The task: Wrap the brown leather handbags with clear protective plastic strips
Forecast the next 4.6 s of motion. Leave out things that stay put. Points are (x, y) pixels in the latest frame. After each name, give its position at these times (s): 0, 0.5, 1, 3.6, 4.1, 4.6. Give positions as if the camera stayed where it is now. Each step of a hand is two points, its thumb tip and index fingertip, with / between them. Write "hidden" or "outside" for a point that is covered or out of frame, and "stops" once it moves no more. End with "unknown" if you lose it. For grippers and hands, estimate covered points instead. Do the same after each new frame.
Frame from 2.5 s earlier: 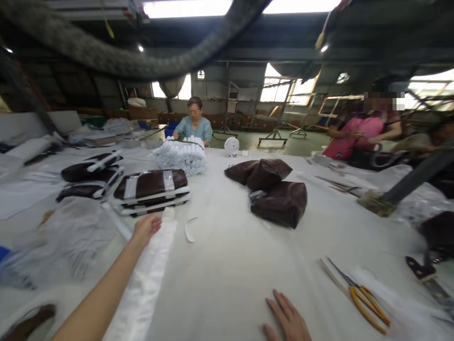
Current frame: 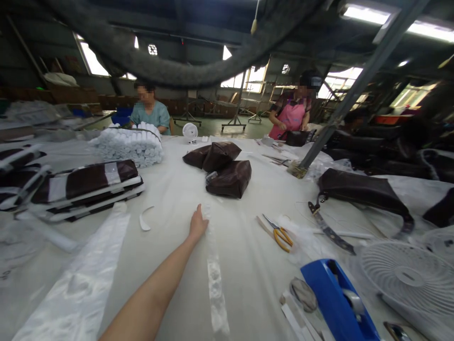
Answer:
clear plastic strip: hidden hidden outside (173, 273) (173, 271) hidden
left hand: (206, 219)/(199, 204) (114, 277)/(111, 282) outside (170, 214)/(169, 208) (175, 209)/(167, 198) (143, 266)/(146, 252)

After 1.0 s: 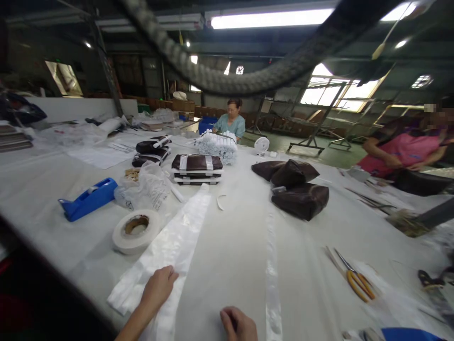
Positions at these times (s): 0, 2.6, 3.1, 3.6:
clear plastic strip: (174, 265) (238, 252) (233, 253) hidden
left hand: (175, 273)/(174, 278) (247, 207)/(246, 203) (244, 206)/(239, 196) (229, 232)/(229, 225)

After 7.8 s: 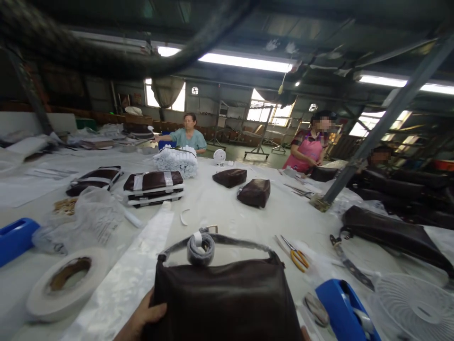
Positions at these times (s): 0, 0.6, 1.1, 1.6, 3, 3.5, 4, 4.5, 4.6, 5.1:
brown leather handbag: (223, 301) (215, 287) (214, 286) (216, 281) hidden (213, 288) (212, 292) stops
left hand: (166, 301)/(178, 274) (182, 260)/(182, 254) (179, 266)/(180, 262) (179, 263)/(178, 261) unknown

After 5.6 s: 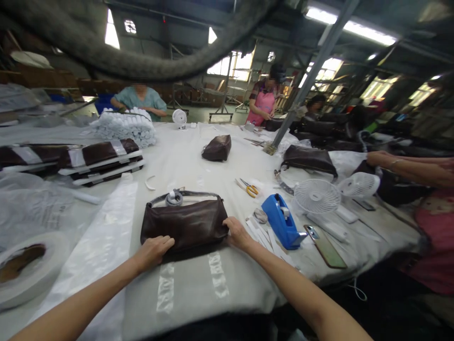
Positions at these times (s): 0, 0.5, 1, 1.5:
left hand: (160, 246)/(170, 247) (155, 246)/(180, 235) (157, 245)/(184, 239) (161, 246)/(184, 241)
right hand: (227, 233)/(222, 229) (224, 237)/(228, 217) (225, 234)/(221, 230) (229, 232)/(223, 233)

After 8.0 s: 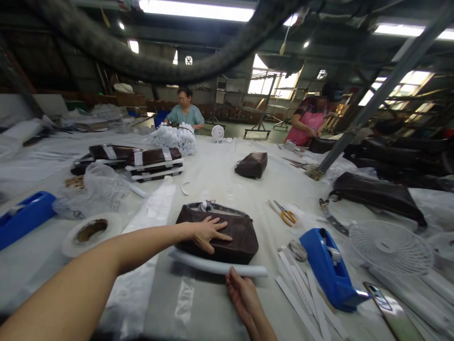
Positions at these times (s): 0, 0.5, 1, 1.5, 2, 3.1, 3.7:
brown leather handbag: (216, 235) (216, 235) (216, 235) (216, 235) (215, 237) (208, 235) (207, 235)
white foam tube: (219, 267) (214, 262) (215, 261) (212, 257) hidden hidden hidden
left hand: (212, 253)/(232, 239) (213, 261)/(232, 242) (214, 265)/(230, 239) (206, 252)/(224, 247) (208, 255)/(223, 252) (207, 255)/(218, 249) (214, 261)/(221, 238)
right hand: (230, 271)/(237, 271) (228, 258)/(233, 260) (226, 256)/(230, 255) (228, 254)/(231, 254) (238, 258)/(237, 248) (218, 258)/(217, 233) (218, 259)/(218, 234)

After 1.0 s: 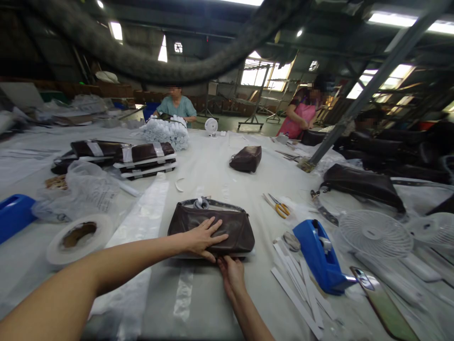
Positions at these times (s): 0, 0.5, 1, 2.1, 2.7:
left hand: (211, 261)/(226, 234) (202, 249)/(220, 243) (204, 251)/(220, 248) (204, 252)/(214, 245) (211, 258)/(217, 234)
right hand: (222, 252)/(227, 250) (224, 250)/(227, 249) (234, 253)/(233, 244) (215, 254)/(212, 229) (215, 255)/(214, 230)

